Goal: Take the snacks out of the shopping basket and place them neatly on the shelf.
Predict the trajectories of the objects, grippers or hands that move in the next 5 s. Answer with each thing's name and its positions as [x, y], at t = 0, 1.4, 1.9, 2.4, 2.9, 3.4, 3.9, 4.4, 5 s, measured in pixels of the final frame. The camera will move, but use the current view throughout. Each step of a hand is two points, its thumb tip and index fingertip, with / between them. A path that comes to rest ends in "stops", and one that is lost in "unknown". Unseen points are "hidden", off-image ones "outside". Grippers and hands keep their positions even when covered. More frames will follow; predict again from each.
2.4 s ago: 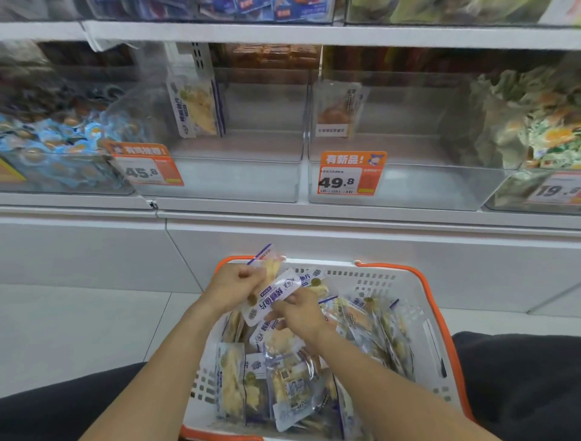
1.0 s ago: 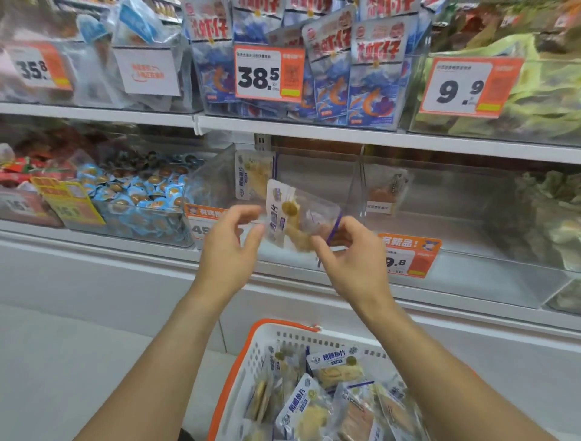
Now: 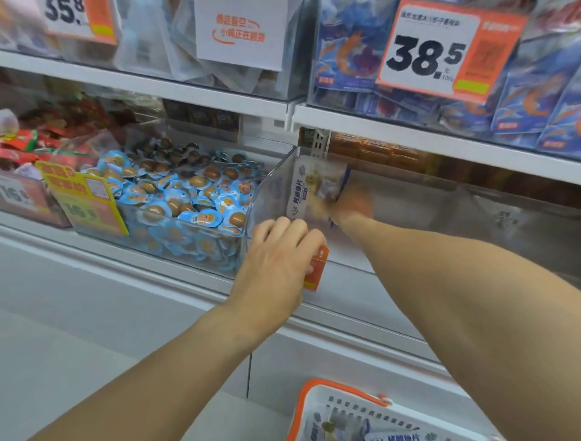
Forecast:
clear packet of brown snack strips: hidden outside outside outside outside outside outside [529, 247] [494, 234]
left hand: [297, 268]/[311, 250] outside outside outside outside/[462, 371] [487, 433]/[489, 422] [559, 343]/[529, 278] [492, 332]/[473, 314] [484, 328]/[468, 306]
right hand: [323, 198]/[334, 204] outside outside outside outside/[535, 432] outside/[579, 411] outside [524, 247]/[528, 230] [471, 258]/[492, 230]

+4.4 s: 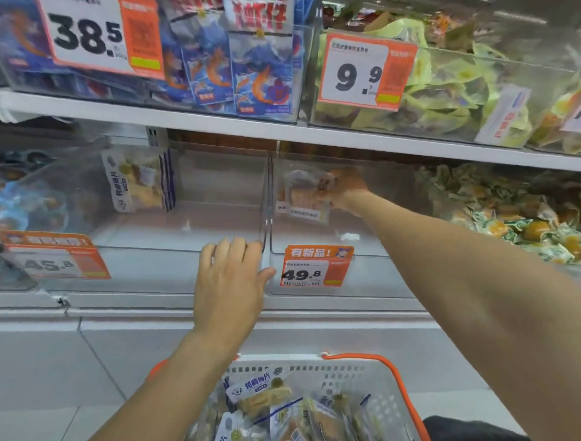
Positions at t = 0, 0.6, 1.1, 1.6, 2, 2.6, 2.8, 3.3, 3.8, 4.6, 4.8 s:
clear packet of brown snack strips: [307, 195] [296, 191] stops
white and blue fish fillet packet: [259, 393] [259, 393] [259, 393] [259, 393] [259, 393] [253, 408] [230, 397] [225, 330] [143, 191] [139, 181] [139, 180]
left hand: [270, 270]/[252, 259] [266, 268]/[252, 254] [267, 265]/[252, 256] outside/[276, 438] outside outside [224, 413]/[189, 389] [189, 352]/[181, 339] [90, 274]/[71, 237] [80, 242]/[55, 231] [80, 243]/[57, 232]
right hand: [313, 196]/[321, 182] [292, 214]/[308, 187] [319, 213]/[331, 201] [325, 383]/[331, 371] outside/[293, 421] [264, 414]/[269, 409] [252, 401]/[268, 375] [233, 365]/[241, 345] [171, 205]/[175, 208] [143, 189]/[163, 191] [139, 200]/[164, 194]

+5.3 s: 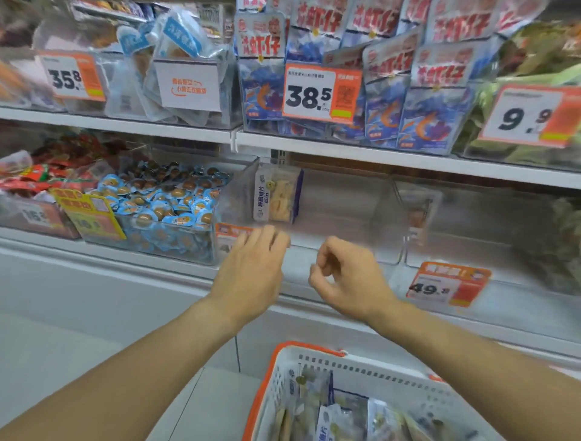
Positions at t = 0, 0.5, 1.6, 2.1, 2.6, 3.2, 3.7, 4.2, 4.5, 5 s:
white and blue fish fillet packet: hidden outside [362, 429] [361, 403] [346, 261] [280, 205] [278, 200] stops
left hand: [269, 268]/[278, 250] outside [326, 392]/[334, 394] [332, 387]/[331, 367] [318, 260]/[307, 241] [260, 246]/[255, 232] [257, 247]/[254, 229] [257, 270]/[253, 245] [324, 435]/[319, 421] outside
right hand: [314, 268]/[321, 268] outside [384, 425]/[382, 424] [367, 414]/[372, 396] [368, 279]/[367, 276] [292, 208]/[302, 211] [278, 210]/[291, 211] [305, 248]/[311, 253] [351, 430]/[351, 424] outside

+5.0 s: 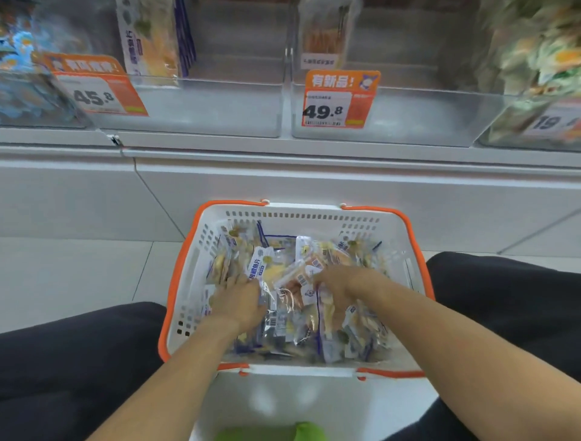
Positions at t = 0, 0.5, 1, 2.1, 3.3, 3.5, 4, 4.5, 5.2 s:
white and blue fish fillet packet: [343, 318] [298, 275] [270, 214] [152, 50] [155, 28] [150, 39] [147, 107] stops
white and blue fish fillet packet: hidden hidden [246, 319] [246, 319] [246, 319] [246, 319] [246, 319] [252, 315] [256, 223]
left hand: [265, 301]/[257, 289] [270, 256]/[277, 267] [254, 214]/[259, 209] [130, 99]/[119, 78] [120, 101]/[106, 76] [122, 100]/[115, 69] [216, 208]/[221, 204] [246, 307]/[244, 286] [232, 221]/[223, 216]
right hand: [332, 326]/[319, 286] [290, 262]/[306, 253] [285, 219]/[291, 204] [163, 65]/[177, 53] [154, 68]/[179, 53] [159, 62]/[180, 35] [218, 151]/[216, 151] [250, 322]/[255, 289] [266, 233]/[274, 228]

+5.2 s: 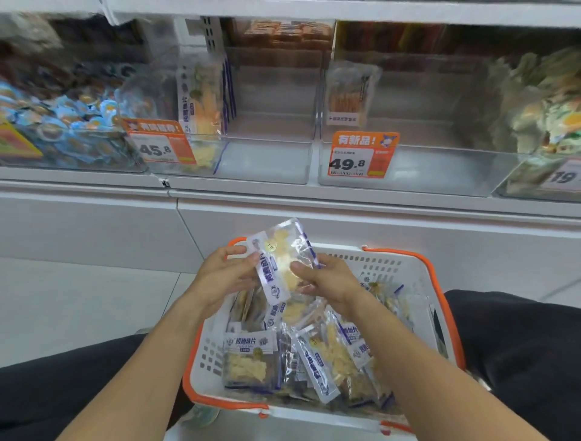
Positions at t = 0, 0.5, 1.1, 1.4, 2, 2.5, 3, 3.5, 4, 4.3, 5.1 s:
white and blue fish fillet packet: [282, 259] [241, 171] [193, 116] [195, 136] [198, 101] [195, 85] [196, 86] [197, 87] [200, 87] [195, 95] [195, 95]
left hand: [260, 256]/[251, 251] [225, 190]/[217, 174] [170, 139]/[166, 123] [174, 134]/[165, 122] [173, 135]/[164, 124] [174, 131]/[161, 122] [174, 132]/[165, 123] [173, 130]/[160, 123] [174, 129]/[163, 121] [170, 127]/[164, 111] [286, 327]/[279, 309]
right hand: [291, 269]/[298, 264] [250, 197]/[258, 203] [217, 126]/[223, 127] [212, 148]/[218, 151] [212, 108]/[233, 100] [199, 98]/[240, 90] [194, 115]/[232, 93] [193, 116]/[230, 96] [193, 100]/[233, 86] [205, 92]/[224, 89] [323, 330]/[327, 297]

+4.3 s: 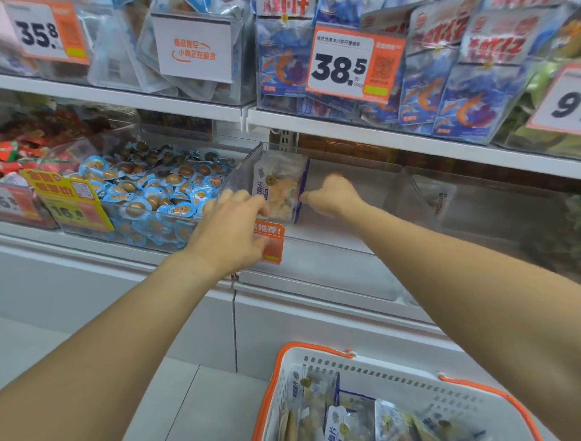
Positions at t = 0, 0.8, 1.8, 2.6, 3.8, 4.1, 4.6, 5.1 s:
clear packet of brown snack strips: hidden outside outside [421, 406] outside [532, 247] [442, 211] [443, 213]
left hand: [272, 231]/[268, 214] outside [362, 418]/[375, 422] [392, 405]/[383, 386] [473, 309]/[452, 267] [469, 295]/[427, 239] [435, 288]/[411, 244] [438, 287]/[414, 240]
right hand: [299, 194]/[316, 193] outside outside/[395, 424] [437, 383]/[443, 370] outside [521, 253]/[540, 247] [430, 216]/[445, 212] [484, 224]/[488, 229]

